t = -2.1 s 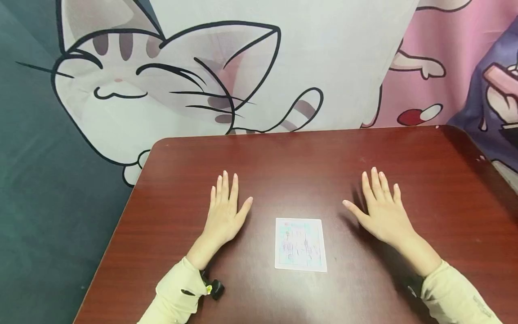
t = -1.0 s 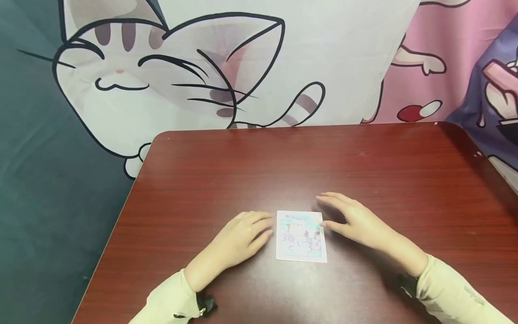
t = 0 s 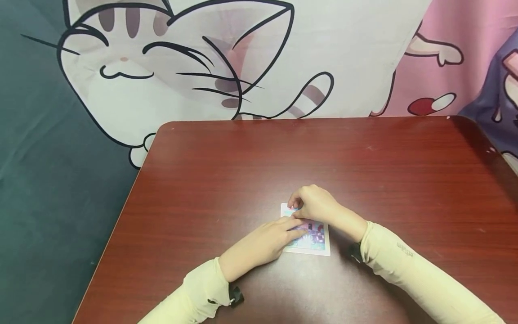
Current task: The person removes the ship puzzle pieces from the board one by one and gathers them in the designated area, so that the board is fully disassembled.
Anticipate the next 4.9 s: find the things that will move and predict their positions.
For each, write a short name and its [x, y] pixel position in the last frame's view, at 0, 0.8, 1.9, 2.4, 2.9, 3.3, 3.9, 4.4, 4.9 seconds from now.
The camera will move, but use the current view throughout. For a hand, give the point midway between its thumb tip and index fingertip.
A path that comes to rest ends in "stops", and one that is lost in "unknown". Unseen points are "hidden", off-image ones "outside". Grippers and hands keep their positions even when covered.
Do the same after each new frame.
green and pink corner puzzle piece: [290, 211] [290, 211] [290, 213] [287, 213] [293, 211] [310, 210] [338, 210] [347, 213] [348, 213]
right hand: [292, 215] [290, 215] [291, 214] [286, 215] [293, 207] [310, 210] [336, 210] [344, 214] [348, 214]

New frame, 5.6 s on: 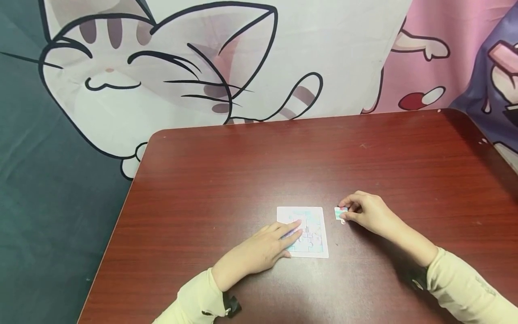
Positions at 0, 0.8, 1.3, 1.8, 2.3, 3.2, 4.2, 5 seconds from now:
right hand: [342, 214] [324, 211] [303, 207] [290, 219] [291, 220] [293, 220] [295, 221] [302, 216]

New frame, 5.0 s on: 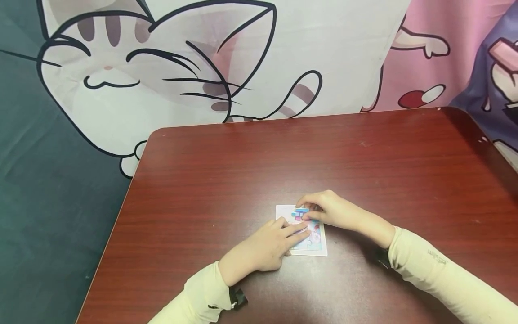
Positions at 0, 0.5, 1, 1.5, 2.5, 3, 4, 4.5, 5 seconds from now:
blue and pink edge puzzle piece: [301, 214] [319, 215] [339, 217] [359, 217] [367, 209] [366, 211] stops
right hand: [301, 214] [320, 215] [341, 219] [363, 221] [370, 211] [369, 211] [368, 206] [344, 208] [321, 207]

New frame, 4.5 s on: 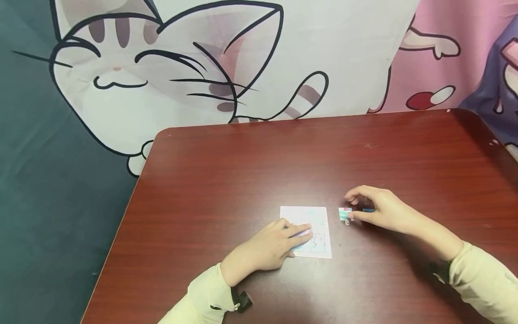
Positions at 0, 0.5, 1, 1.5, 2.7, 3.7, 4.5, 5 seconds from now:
blue corner puzzle piece: [317, 218] [317, 218] [317, 218] [315, 215] [314, 215] [316, 216] [318, 214] [329, 214]
right hand: [349, 210] [325, 208] [313, 217] [312, 218] [313, 219] [315, 216] [317, 215] [330, 214]

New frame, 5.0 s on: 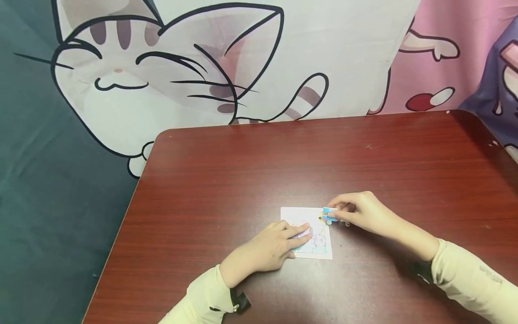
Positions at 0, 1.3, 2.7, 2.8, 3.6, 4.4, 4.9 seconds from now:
blue corner puzzle piece: [329, 215] [394, 223] [399, 216] [398, 216] [395, 215] stops
left hand: [304, 247] [304, 248] [304, 248] [301, 249] [298, 264] [297, 262] [295, 261]
right hand: [330, 215] [396, 220] [401, 212] [400, 212] [398, 210] [374, 215] [348, 222]

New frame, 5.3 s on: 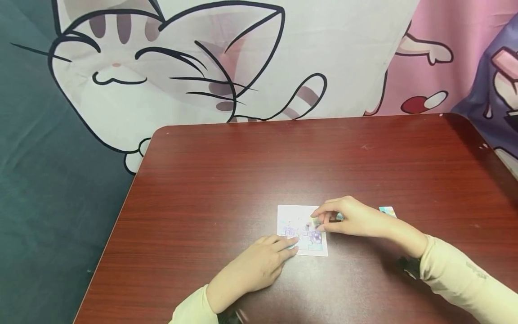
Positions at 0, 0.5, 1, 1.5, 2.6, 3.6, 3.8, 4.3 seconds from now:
right hand: [316, 226] [294, 224] [285, 229] [285, 229] [287, 228] [284, 229] [283, 228] [295, 223]

